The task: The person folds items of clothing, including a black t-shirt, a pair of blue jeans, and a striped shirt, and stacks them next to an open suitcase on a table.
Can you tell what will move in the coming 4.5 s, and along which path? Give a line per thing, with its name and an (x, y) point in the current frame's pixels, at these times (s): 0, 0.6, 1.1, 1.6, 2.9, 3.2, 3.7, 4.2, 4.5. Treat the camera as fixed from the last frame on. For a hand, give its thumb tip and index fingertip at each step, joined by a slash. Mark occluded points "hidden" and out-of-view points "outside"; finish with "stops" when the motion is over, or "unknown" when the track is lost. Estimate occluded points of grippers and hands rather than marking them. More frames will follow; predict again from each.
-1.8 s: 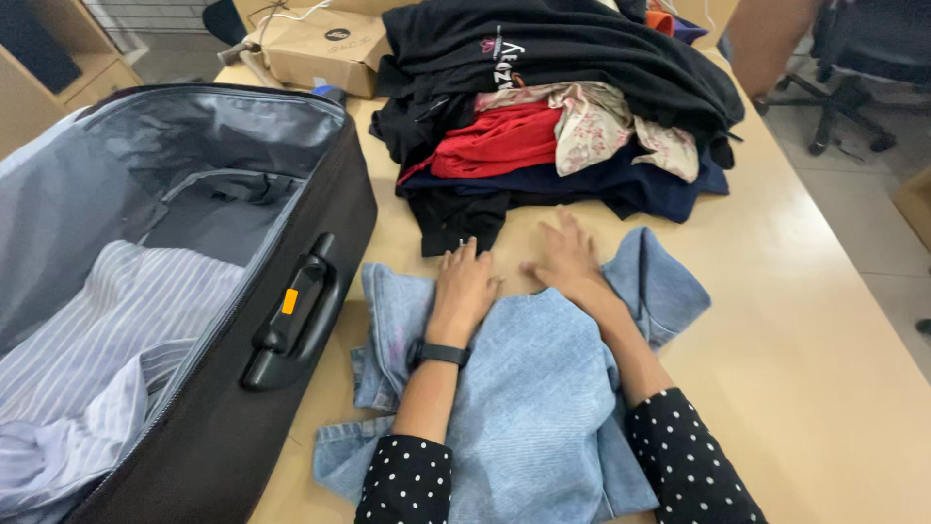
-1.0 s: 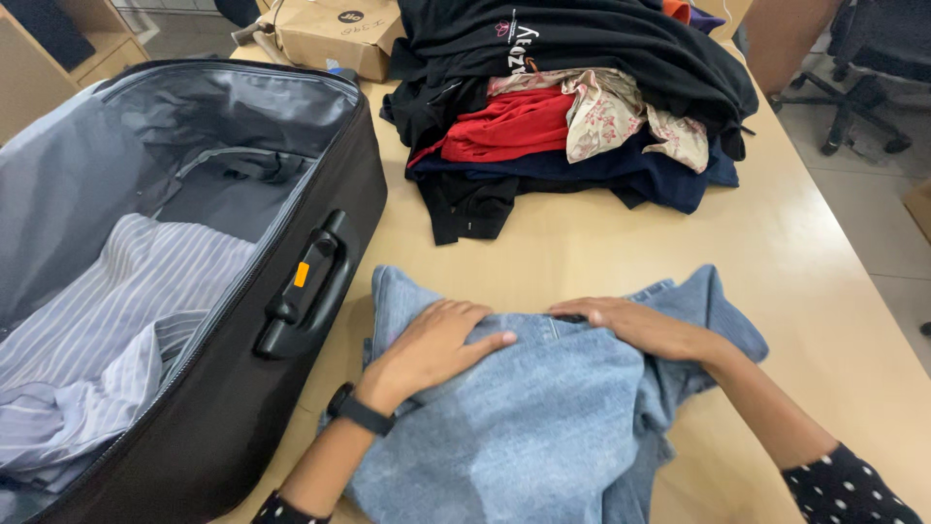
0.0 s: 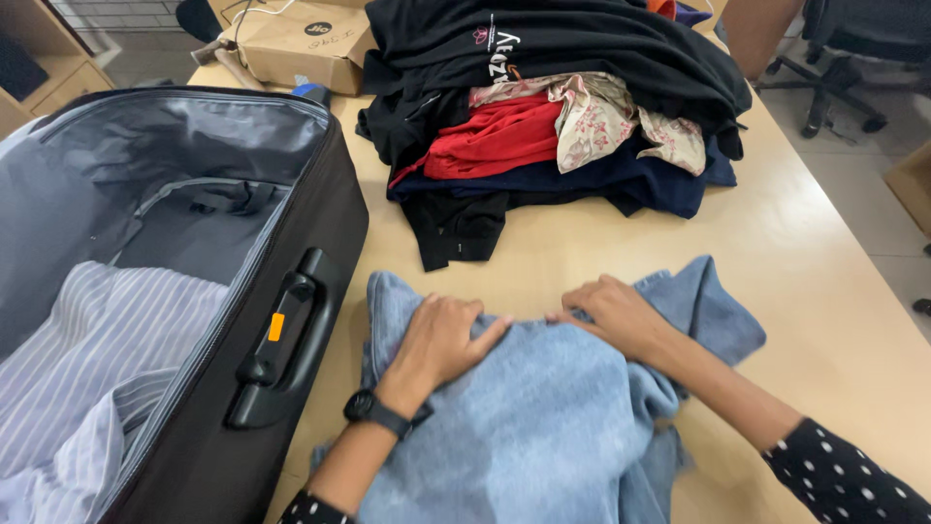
light blue denim jeans: (524, 400) (511, 337) (518, 340) (531, 359) (558, 383) (557, 384) stops
left hand: (509, 322)/(472, 329) (490, 236)/(468, 243) (488, 241)/(463, 247) (501, 338)/(464, 333) (528, 278)/(526, 266) (535, 273)/(530, 264) (528, 295)/(524, 280) (535, 275)/(525, 264) (533, 270)/(525, 272)
right hand: (551, 322)/(571, 320) (539, 232)/(559, 234) (562, 233)/(578, 235) (612, 308)/(639, 308) (539, 281)/(550, 278) (542, 274)/(555, 277) (539, 302)/(548, 299) (555, 267)/(564, 276) (552, 270)/(559, 280)

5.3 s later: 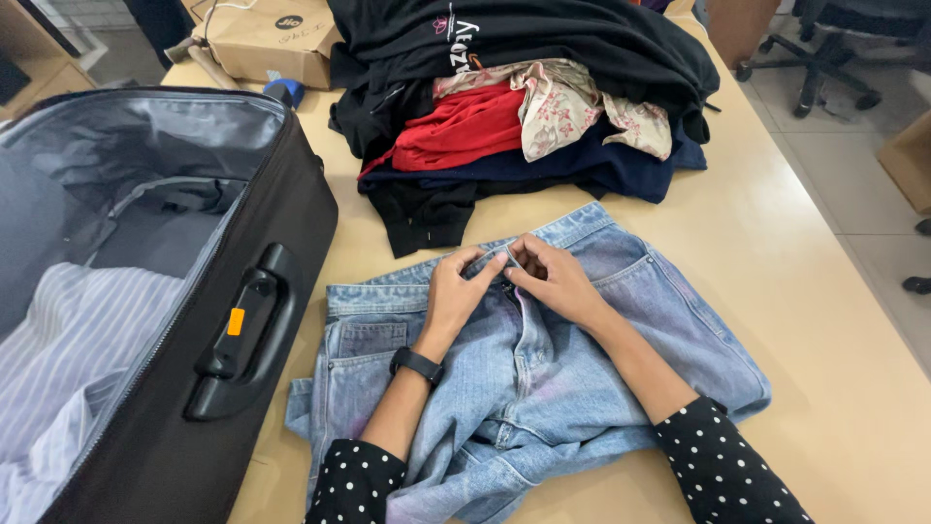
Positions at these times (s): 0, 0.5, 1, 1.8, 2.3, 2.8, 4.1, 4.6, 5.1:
left hand: (502, 256)/(489, 266) (507, 260)/(492, 272) (508, 262)/(491, 270) (505, 262)/(489, 269) (498, 260)/(491, 254) (516, 279)/(496, 263) (520, 282)/(498, 265) (506, 282)/(494, 264) (512, 284)/(497, 272)

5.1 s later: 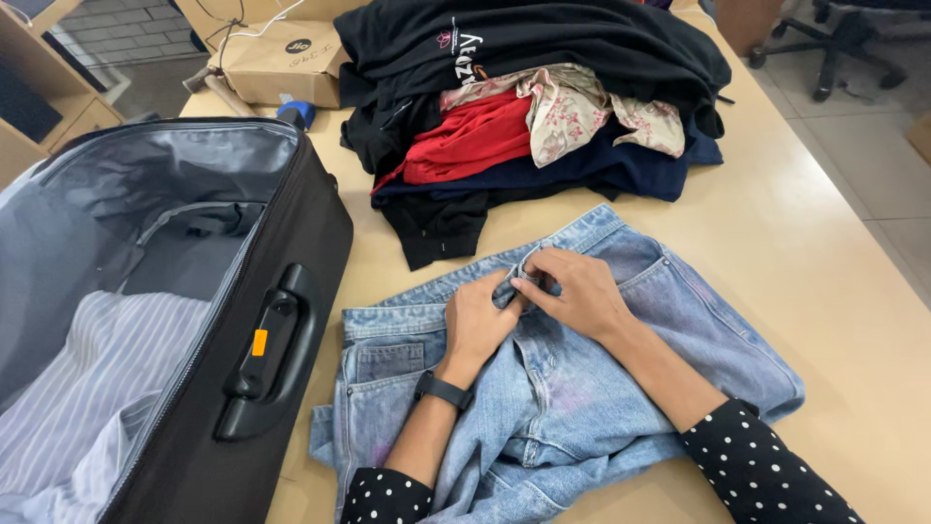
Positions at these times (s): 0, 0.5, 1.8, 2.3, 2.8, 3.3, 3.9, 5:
left hand: (529, 293)/(514, 281) (527, 291)/(519, 272) (539, 289)/(524, 262) (513, 276)/(509, 269) (513, 272)/(503, 271) (512, 271)/(502, 268) (514, 278)/(499, 261) (523, 288)/(506, 263)
right hand: (516, 285)/(533, 278) (517, 289)/(530, 277) (527, 270)/(540, 270) (525, 276)/(541, 266) (521, 294)/(542, 288) (522, 291)/(539, 289) (524, 275)/(539, 275) (526, 274)/(536, 268)

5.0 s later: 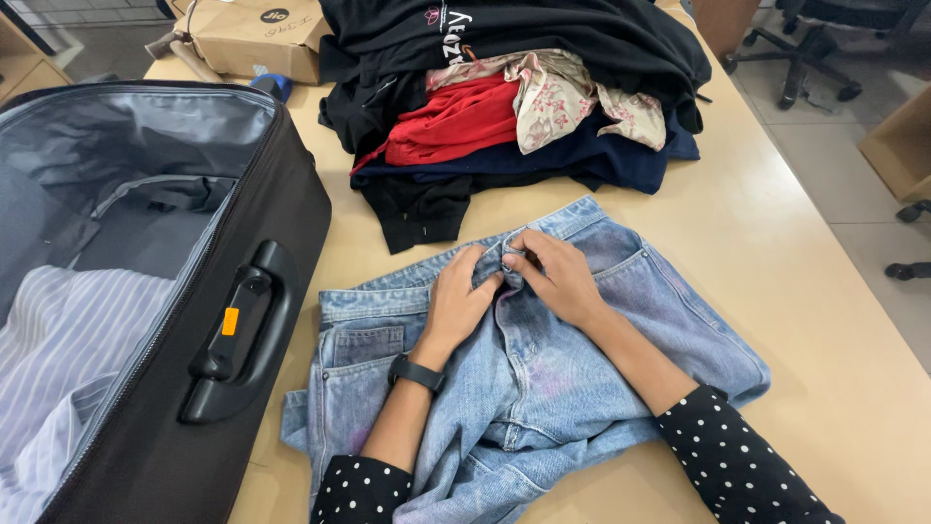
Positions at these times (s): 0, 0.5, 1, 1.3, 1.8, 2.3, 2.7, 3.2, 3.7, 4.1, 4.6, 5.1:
left hand: (503, 273)/(487, 247) (488, 271)/(483, 246) (510, 274)/(486, 252) (510, 277)/(494, 255) (512, 280)/(496, 256) (513, 275)/(495, 255) (518, 278)/(496, 259) (517, 280)/(499, 253) (522, 279)/(504, 260) (509, 265)/(498, 258) (468, 252)/(477, 252) (465, 252)/(479, 253)
right hand: (507, 259)/(516, 253) (500, 268)/(512, 258) (502, 262)/(514, 238) (499, 272)/(494, 246) (497, 271)/(501, 250) (499, 269)/(500, 247) (503, 259)/(504, 248) (507, 252)/(502, 250) (510, 246)/(502, 248) (509, 245)/(500, 247) (500, 264)/(480, 247) (490, 272)/(483, 257)

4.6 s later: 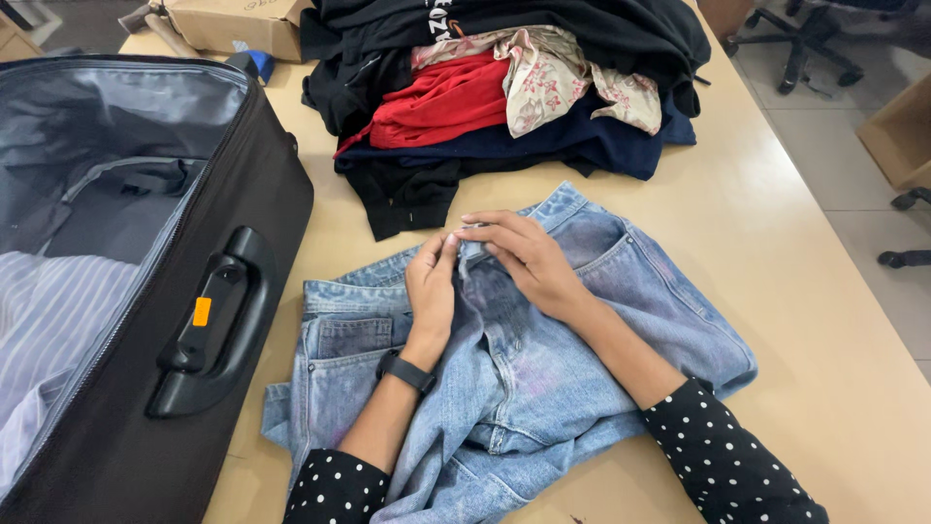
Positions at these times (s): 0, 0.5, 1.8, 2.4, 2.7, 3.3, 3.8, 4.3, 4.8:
light blue denim jeans: (506, 360) (499, 359) (508, 366) (500, 357) (495, 350) (501, 372) (511, 292) (485, 250) (477, 286)
left hand: (455, 240)/(464, 239) (452, 239)/(467, 240) (433, 229)/(439, 233) (369, 222)/(383, 226) (358, 232)/(375, 231) (458, 293)/(446, 271) (372, 136)/(329, 98) (533, 256)/(539, 199) (489, 297)/(479, 243)
right hand: (486, 252)/(466, 234) (477, 261)/(469, 245) (502, 246)/(514, 243) (582, 199)/(576, 211) (566, 200)/(561, 205) (506, 295)/(512, 264) (630, 125)/(616, 91) (527, 366)/(518, 324) (569, 435)/(559, 395)

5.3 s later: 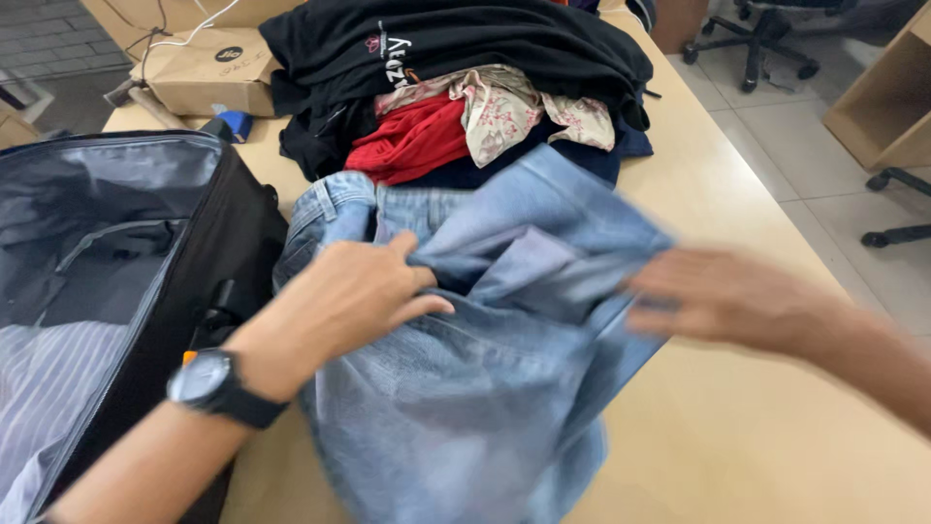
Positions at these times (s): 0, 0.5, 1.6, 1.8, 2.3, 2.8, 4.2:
light blue denim jeans: (473, 327) (430, 349) (498, 378) (501, 347) (461, 359) (459, 352) (430, 380)
left hand: (445, 309)/(415, 288) (272, 321)/(278, 288) (314, 328)/(298, 316) (318, 327)/(303, 322) (318, 329)/(305, 316) (321, 325)/(303, 311) (357, 364)/(348, 327)
right hand: (673, 316)/(636, 315) (637, 266)/(579, 256) (748, 346)/(742, 316) (752, 227)/(738, 196) (463, 329)/(458, 289) (416, 332)/(429, 310) (510, 248)/(545, 253)

